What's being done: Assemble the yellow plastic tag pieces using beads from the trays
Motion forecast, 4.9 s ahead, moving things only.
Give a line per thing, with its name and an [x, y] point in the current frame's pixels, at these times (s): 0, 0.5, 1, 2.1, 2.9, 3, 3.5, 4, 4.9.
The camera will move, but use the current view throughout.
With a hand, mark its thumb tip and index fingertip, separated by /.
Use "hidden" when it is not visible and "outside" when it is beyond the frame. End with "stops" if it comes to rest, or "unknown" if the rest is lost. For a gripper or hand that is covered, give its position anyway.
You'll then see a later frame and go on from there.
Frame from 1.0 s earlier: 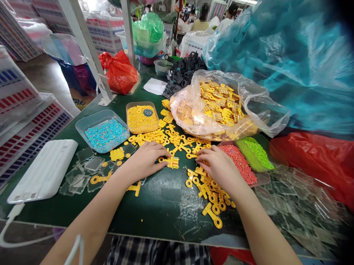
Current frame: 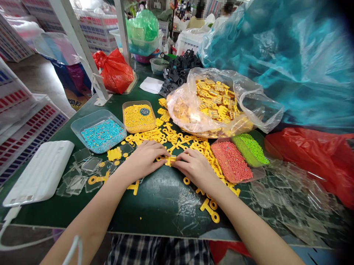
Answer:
clear plastic cover: hidden hidden hidden hidden [190, 167] [179, 164] [181, 167] [171, 159] [170, 159]
left hand: [166, 159]/[169, 158] [165, 157]/[162, 158] [168, 159]/[165, 160] [168, 153]/[162, 154] [177, 171]/[184, 145] [178, 174]/[186, 149] [177, 175]/[183, 158] [168, 163]/[169, 153] [167, 163]/[168, 154]
right hand: [173, 166]/[172, 166] [189, 151]/[187, 151] [176, 165]/[175, 167] [275, 198]/[278, 193] [191, 171]/[202, 176] [175, 174]/[189, 173] [180, 156]/[182, 167] [173, 168]/[175, 157] [175, 165]/[175, 158]

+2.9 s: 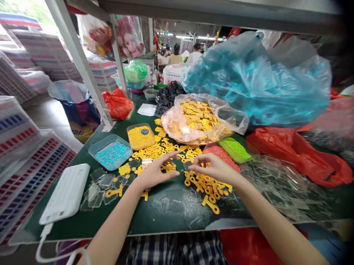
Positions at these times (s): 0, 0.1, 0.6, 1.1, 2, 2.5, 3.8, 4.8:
clear plastic cover: [186, 166] [179, 166] [181, 169] [173, 166] [172, 167] [173, 166] [171, 166] [169, 162]
left hand: [178, 172]/[180, 152] [179, 175]/[182, 154] [179, 177]/[181, 163] [171, 170]/[171, 162] [169, 170]/[169, 163] [171, 171]/[169, 165] [171, 172]/[169, 165] [167, 149]/[163, 159]
right hand: [187, 168]/[197, 173] [176, 173]/[187, 173] [179, 161]/[182, 170] [175, 173]/[175, 164] [176, 171]/[176, 165] [177, 169]/[174, 163] [174, 168]/[173, 162] [170, 167]/[174, 165]

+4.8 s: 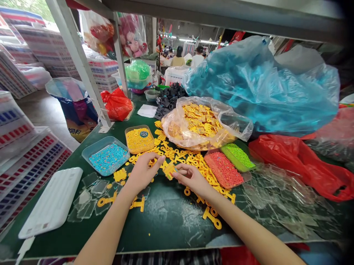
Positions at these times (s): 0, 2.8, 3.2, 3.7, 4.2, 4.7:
yellow plastic tag piece: hidden hidden hidden hidden [167, 159] [172, 171]
left hand: [167, 156]/[162, 166] [166, 171]/[168, 172] [167, 171]/[164, 170] [165, 168]/[161, 169] [163, 161]/[161, 162] [169, 165]/[167, 169]
right hand: [169, 176]/[174, 173] [149, 254]/[131, 262] [172, 157]/[170, 154] [172, 156]/[173, 156] [176, 165]/[174, 164] [175, 182]/[171, 179]

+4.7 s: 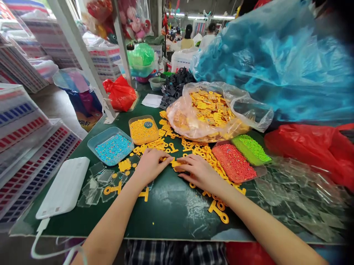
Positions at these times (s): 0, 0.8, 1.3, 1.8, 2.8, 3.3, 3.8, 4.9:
left hand: [173, 157]/[172, 161] [178, 164]/[181, 165] [170, 168]/[179, 171] [173, 165]/[177, 160] [181, 165]/[184, 158] [127, 142]/[118, 147] [130, 146]/[123, 147] [180, 164]/[181, 165]
right hand: [179, 174]/[176, 171] [181, 175]/[184, 171] [180, 174]/[181, 165] [180, 171]/[180, 164] [180, 173]/[177, 166] [180, 173]/[179, 166] [180, 174]/[182, 168] [179, 173]/[182, 168]

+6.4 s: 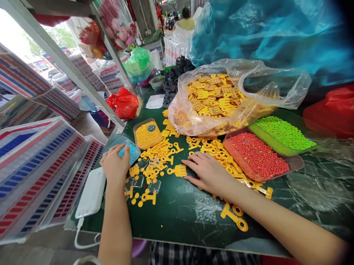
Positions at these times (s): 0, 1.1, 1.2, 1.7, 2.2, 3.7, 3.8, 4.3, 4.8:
left hand: [129, 145]/[128, 146] [159, 134]/[156, 134] [161, 135]/[157, 135] [164, 135]/[162, 136] [187, 167]/[184, 171] [178, 162]/[178, 162] [177, 164]/[176, 166] [182, 168]/[180, 171] [179, 159]/[179, 161]
right hand: [185, 176]/[182, 163] [185, 175]/[189, 169] [185, 175]/[189, 168] [185, 176]/[187, 168] [184, 176]/[187, 170] stops

